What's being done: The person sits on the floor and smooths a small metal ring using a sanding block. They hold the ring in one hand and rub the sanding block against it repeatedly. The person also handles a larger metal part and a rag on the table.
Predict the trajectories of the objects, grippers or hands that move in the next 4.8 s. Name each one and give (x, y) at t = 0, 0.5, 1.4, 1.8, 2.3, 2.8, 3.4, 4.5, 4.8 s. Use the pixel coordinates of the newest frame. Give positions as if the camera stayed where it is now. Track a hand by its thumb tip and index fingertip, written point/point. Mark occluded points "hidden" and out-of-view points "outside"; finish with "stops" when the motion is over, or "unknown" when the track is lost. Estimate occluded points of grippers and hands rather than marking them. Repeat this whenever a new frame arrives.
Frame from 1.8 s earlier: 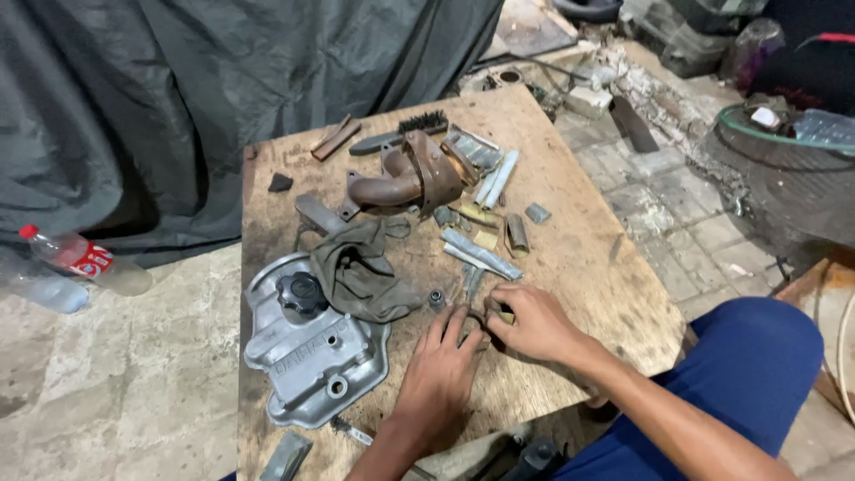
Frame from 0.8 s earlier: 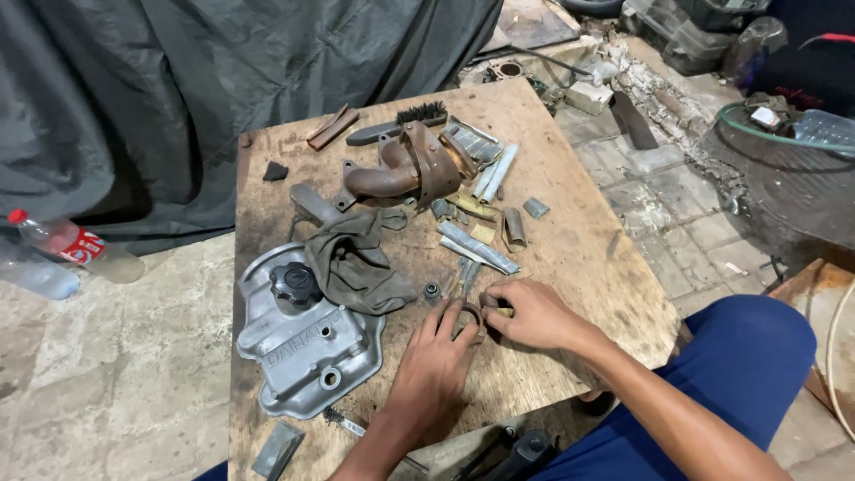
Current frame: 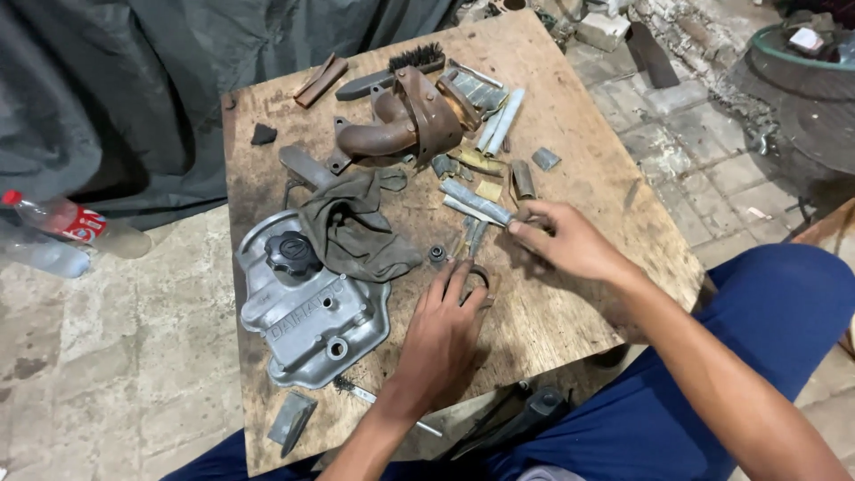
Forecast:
small yellowish sanding piece: (533, 223) (506, 273) (500, 280) (516, 243) (506, 282) (508, 284) (515, 269) (507, 274) (508, 268)
left hand: (484, 346)/(481, 298) (489, 342)/(476, 293) (471, 310)/(468, 300) (482, 345)/(472, 301) (475, 310)/(472, 301) (478, 310)/(476, 300) (484, 312)/(481, 305) (477, 316)/(473, 308) (473, 320)/(469, 310)
right hand: (513, 229)/(512, 241) (504, 282)/(514, 294) (496, 294)/(497, 303) (506, 263)/(501, 272) (495, 290)/(493, 292) (500, 296)/(501, 297) (499, 286)/(502, 278) (493, 301)/(496, 289) (491, 296)/(500, 289)

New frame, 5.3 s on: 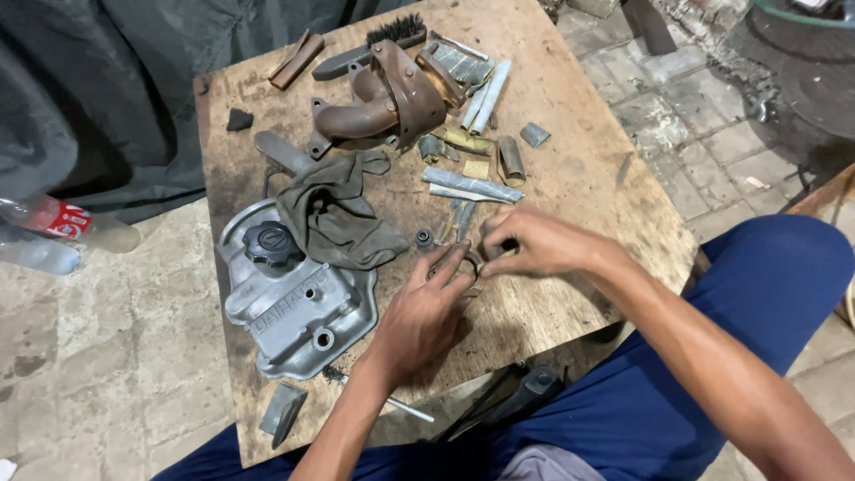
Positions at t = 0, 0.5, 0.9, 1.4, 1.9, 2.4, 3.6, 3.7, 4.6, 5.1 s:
left hand: (467, 314)/(465, 290) (466, 314)/(464, 294) (466, 314)/(465, 291) (465, 309)/(465, 292) (467, 306)/(467, 290) (465, 310)/(467, 289) (460, 316)/(467, 253) (469, 324)/(468, 251) (464, 317)/(443, 316) (450, 313)/(449, 304)
right hand: (485, 274)/(494, 273) (483, 285)/(493, 274) (490, 283)/(498, 274) (491, 272)/(507, 261) (485, 283)/(502, 271) (492, 260)/(507, 258) (488, 263)/(497, 271) (491, 267)/(497, 271) (492, 262)/(505, 273) (489, 264)/(502, 276)

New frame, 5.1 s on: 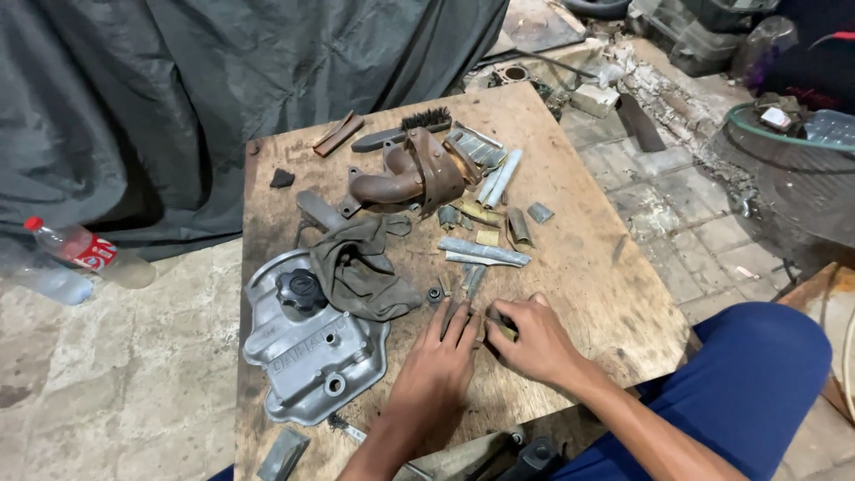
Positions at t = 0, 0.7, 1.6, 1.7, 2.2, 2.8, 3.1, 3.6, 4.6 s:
left hand: (452, 369)/(451, 361) (460, 388)/(449, 369) (490, 369)/(479, 335) (491, 366)/(473, 319) (476, 370)/(474, 346) (475, 371)/(478, 351) (486, 367)/(478, 342) (458, 381)/(471, 319) (485, 389)/(469, 312)

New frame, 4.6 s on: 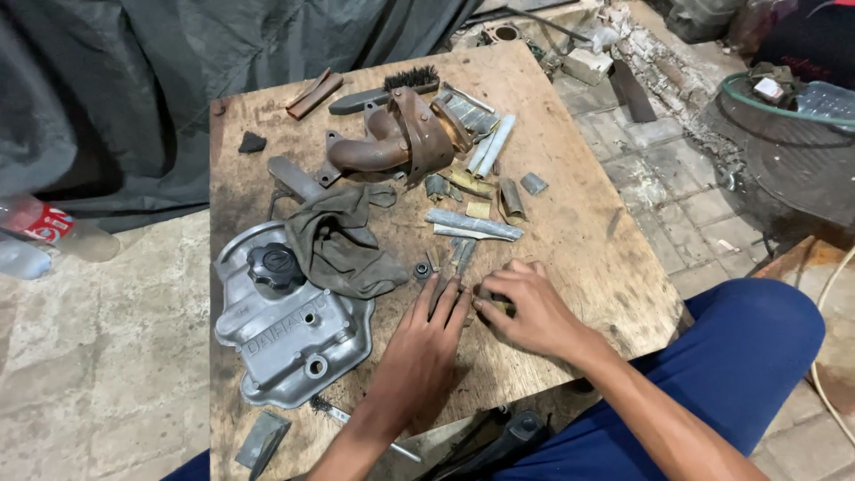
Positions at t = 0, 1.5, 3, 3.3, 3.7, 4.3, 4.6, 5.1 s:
left hand: (477, 370)/(461, 291) (473, 371)/(463, 292) (478, 369)/(461, 294) (475, 368)/(462, 295) (454, 360)/(464, 293) (455, 338)/(459, 295) (458, 338)/(459, 295) (465, 334)/(461, 294)

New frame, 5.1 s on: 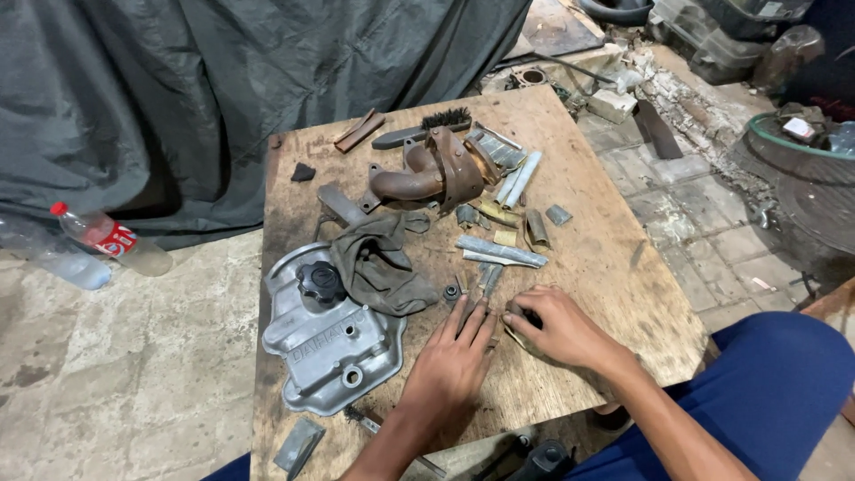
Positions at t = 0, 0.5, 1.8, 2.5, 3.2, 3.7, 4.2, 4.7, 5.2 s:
left hand: (492, 350)/(488, 313) (492, 351)/(486, 314) (485, 358)/(476, 356) (500, 358)/(500, 315) (502, 355)/(500, 316) (489, 357)/(490, 314) stops
right hand: (512, 321)/(519, 321) (505, 332)/(528, 338) (507, 333)/(525, 335) (511, 322)/(518, 323) (512, 325)/(516, 328) (508, 334)/(514, 333) (505, 320)/(510, 318) (504, 325)/(508, 328) (506, 335)/(507, 333)

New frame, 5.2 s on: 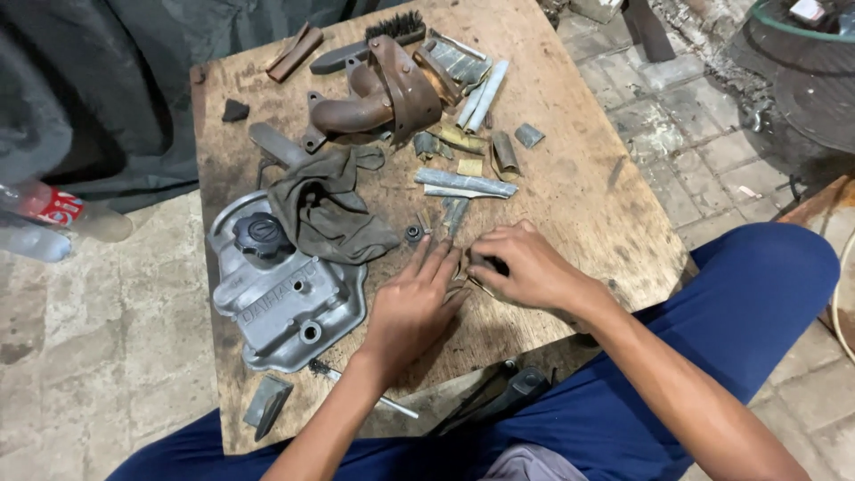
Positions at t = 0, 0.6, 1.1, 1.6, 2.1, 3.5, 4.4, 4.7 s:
right hand: (479, 275)/(480, 273) (479, 272)/(485, 274) (482, 257)/(479, 259) (477, 271)/(478, 271) (479, 264)/(479, 264) (474, 266)/(476, 271) stops

